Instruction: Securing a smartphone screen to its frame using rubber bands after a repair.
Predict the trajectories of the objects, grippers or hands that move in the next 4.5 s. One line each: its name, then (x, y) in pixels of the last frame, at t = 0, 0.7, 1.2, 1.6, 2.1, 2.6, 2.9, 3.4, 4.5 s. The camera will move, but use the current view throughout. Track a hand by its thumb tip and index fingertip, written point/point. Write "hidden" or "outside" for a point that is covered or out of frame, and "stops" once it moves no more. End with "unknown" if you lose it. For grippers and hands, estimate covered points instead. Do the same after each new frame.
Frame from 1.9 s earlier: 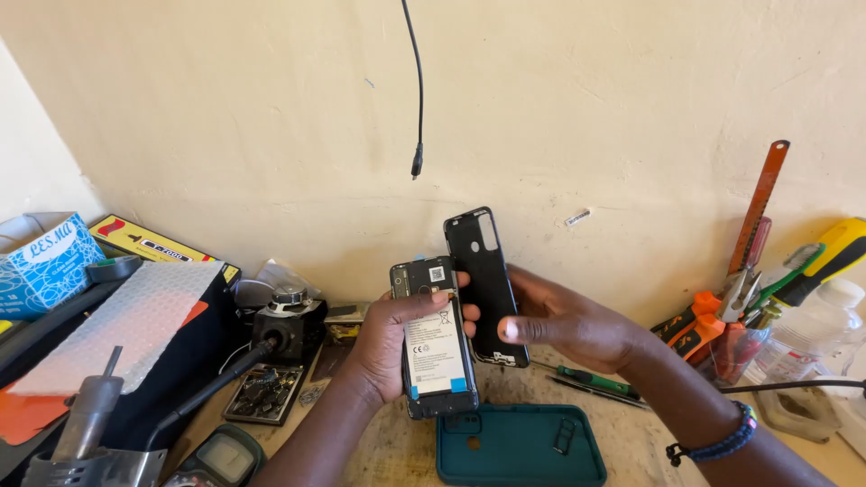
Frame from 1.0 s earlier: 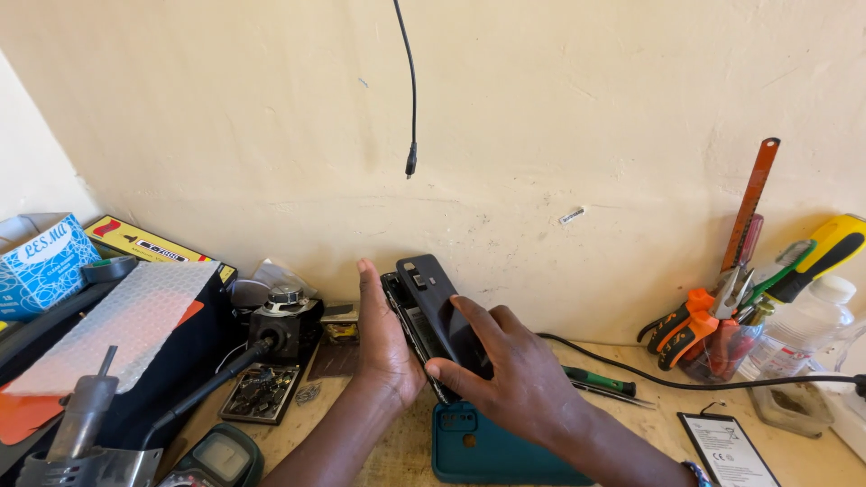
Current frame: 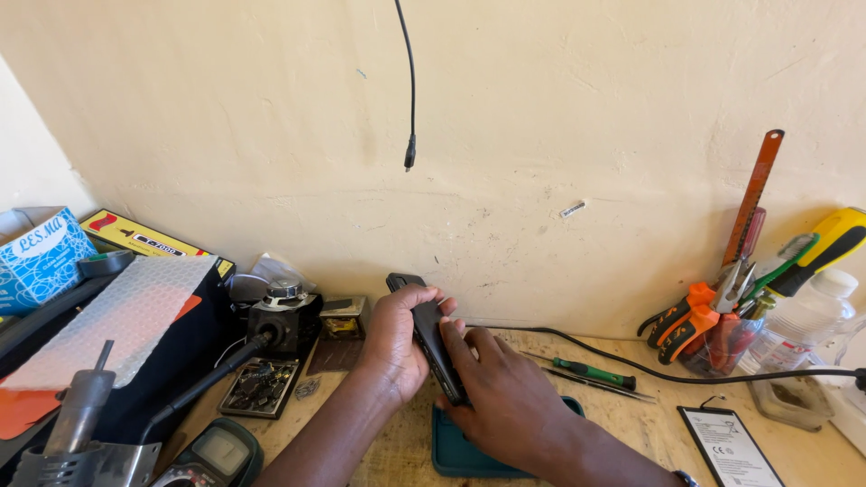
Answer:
black smartphone: (425, 340) (420, 339) (421, 340) (419, 337) (448, 308) (492, 293) (494, 289) (490, 296) (466, 308)
left hand: (432, 291)/(430, 295) (414, 302)/(416, 299) (410, 304)/(411, 301) (406, 301)/(404, 302) (395, 258)/(397, 274) (408, 253)/(438, 283) (465, 358)/(463, 365) (425, 323)/(428, 317) (434, 294)/(426, 266)
right hand: (440, 404)/(444, 322) (468, 394)/(442, 346) (469, 389)/(445, 352) (439, 382)/(438, 345) (493, 318)/(480, 311) (542, 296)/(526, 284) (549, 290)/(528, 276) (543, 295)/(522, 282) (520, 326)/(508, 299)

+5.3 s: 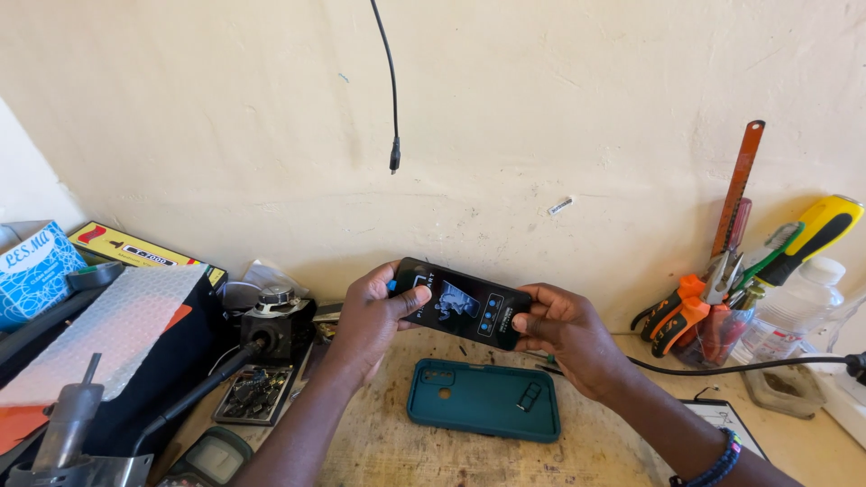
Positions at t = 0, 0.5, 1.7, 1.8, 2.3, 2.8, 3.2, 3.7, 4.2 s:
black smartphone: (460, 304) (456, 306) (463, 320) (462, 320) (462, 322) (461, 314) (467, 312) (478, 310) (442, 297)
left hand: (425, 291)/(419, 263) (422, 276)/(419, 259) (453, 301)/(451, 288) (454, 301)/(449, 288) (457, 306)/(452, 293) (448, 298)/(441, 286) (452, 303)/(445, 285) (474, 313)/(483, 286) (426, 276)/(425, 258)
right hand: (513, 319)/(502, 298) (511, 319)/(498, 299) (513, 321)/(501, 295) (511, 320)/(499, 294) (514, 310)/(497, 294) (507, 308)/(496, 284) (513, 306)/(500, 285) (498, 321)/(485, 292) (479, 285)/(468, 260)

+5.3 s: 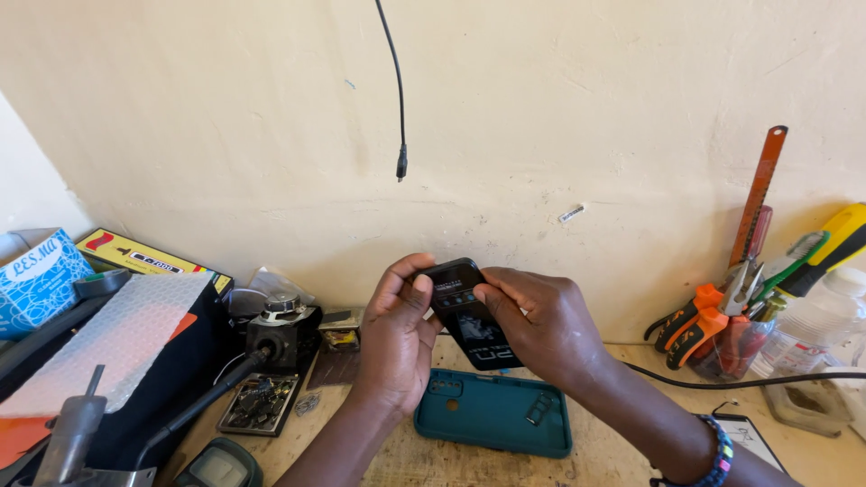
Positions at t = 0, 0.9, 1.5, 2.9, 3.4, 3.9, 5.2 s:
black smartphone: (472, 318) (467, 323) (458, 316) (438, 302) (431, 293) (443, 278) (456, 311)
left hand: (421, 280)/(430, 261) (425, 281)/(432, 276) (433, 288)/(443, 280) (382, 266)/(387, 259) (364, 257)/(371, 256) (367, 254)/(376, 252) (442, 287)/(444, 268)
right hand: (481, 287)/(472, 289) (483, 315)/(472, 300) (471, 313)/(463, 297) (489, 314)/(480, 295) (494, 316)/(488, 292) (500, 297)/(492, 273) (488, 287)/(476, 269)

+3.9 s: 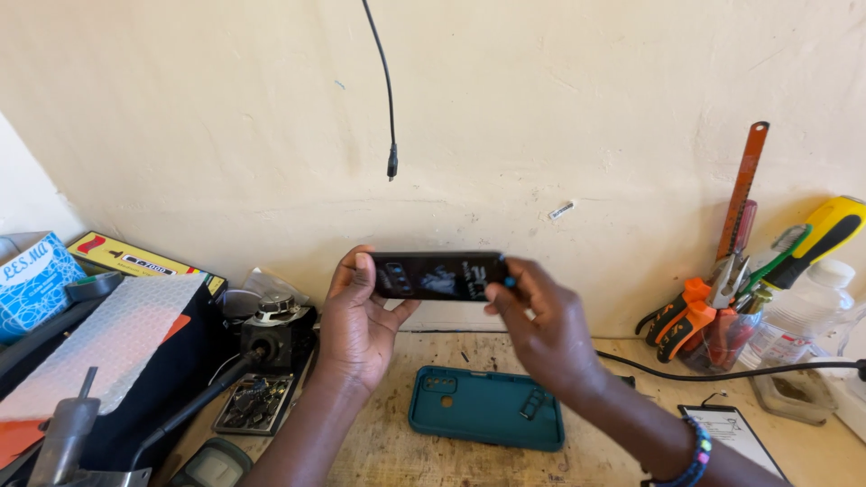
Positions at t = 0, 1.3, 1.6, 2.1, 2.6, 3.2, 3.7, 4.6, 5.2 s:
black smartphone: (437, 276) (450, 308) (455, 311) (462, 317) (451, 311) (443, 308) (435, 302) (465, 335) (460, 377)
left hand: (362, 253)/(371, 251) (435, 284)/(438, 266) (440, 288)/(442, 269) (410, 274)/(416, 266) (427, 278)/(437, 273) (406, 272)/(413, 267) (383, 263)/(392, 258) (427, 275)/(427, 278) (448, 306)/(442, 296)
right hand: (494, 294)/(486, 270) (481, 284)/(469, 267) (484, 284)/(472, 269) (473, 296)/(466, 282) (460, 308)/(457, 287) (466, 310)/(461, 293) (471, 316)/(464, 300) (469, 314)/(452, 318) (541, 416)/(535, 403)

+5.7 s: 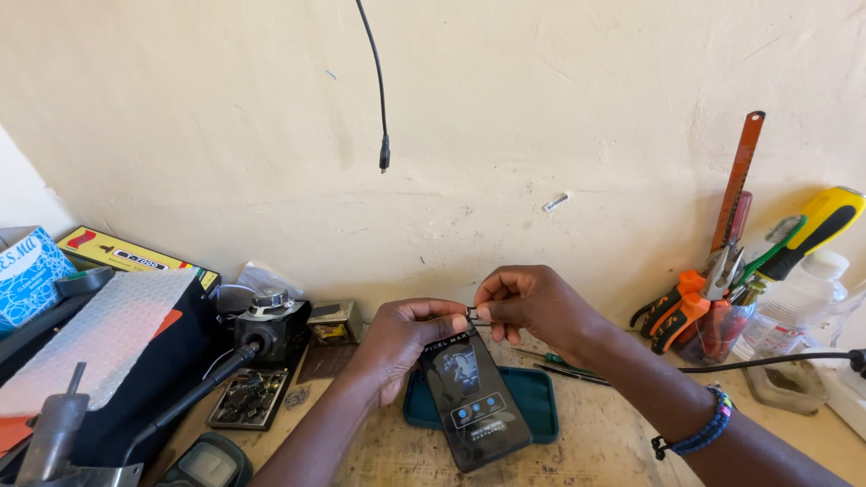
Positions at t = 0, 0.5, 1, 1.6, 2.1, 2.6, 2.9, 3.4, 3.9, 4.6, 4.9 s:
black smartphone: (470, 392) (470, 377) (493, 355) (499, 352) (495, 348) (494, 345) (493, 347) (493, 346) (489, 348) (472, 332) (476, 332)
SIM card tray: (478, 317) (466, 302) (428, 276) (450, 298) (447, 299) (444, 297) (447, 298) hidden hidden hidden hidden
left hand: (466, 323)/(466, 311) (452, 302)/(455, 300) (416, 280)/(423, 285) (437, 292)/(441, 310) (437, 291)/(437, 310) (431, 290)/(436, 305) (440, 295)/(445, 305) (444, 289)/(453, 300) (445, 295)/(456, 299) (441, 290)/(443, 260) (449, 300)/(445, 260)
right hand: (481, 311)/(478, 311) (463, 319)/(459, 297) (482, 320)/(469, 312) (492, 297)/(480, 305) (489, 294)/(484, 300) (488, 295)/(483, 288) (487, 296)/(481, 286) (489, 293)/(482, 290) (487, 298)/(478, 289) stops

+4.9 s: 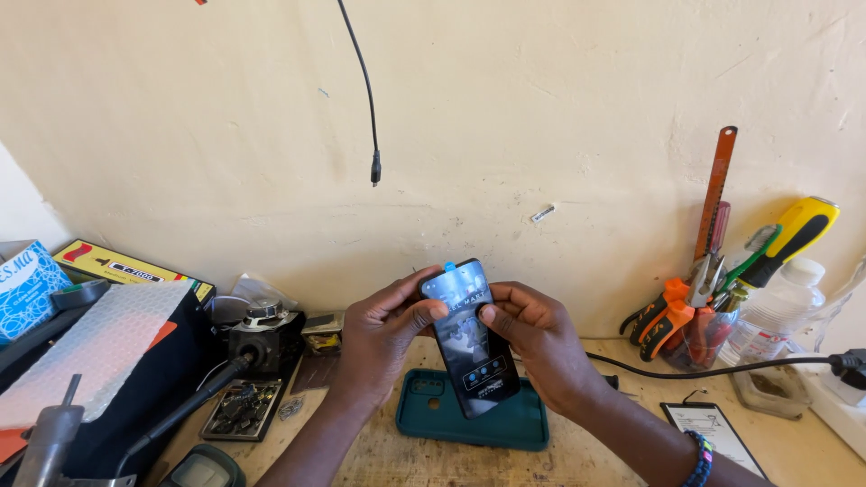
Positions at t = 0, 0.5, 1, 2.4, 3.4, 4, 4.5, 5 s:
black smartphone: (470, 338) (471, 337) (472, 337) (477, 392) hidden hidden (484, 375) (484, 375)
bunch of tan rubber bands: hidden hidden hidden hidden (69, 237) (10, 201) (165, 279) (334, 370)
left hand: (443, 306)/(439, 268) (438, 301)/(435, 266) (431, 297)/(436, 268) (437, 307)/(419, 340) unknown
right hand: (486, 307)/(467, 297) (485, 310)/(470, 293) (485, 311)/(471, 294) (447, 414)/(485, 380) (76, 240)/(80, 236) (13, 174)/(0, 178) (175, 254)/(167, 266) (333, 316)/(315, 320)

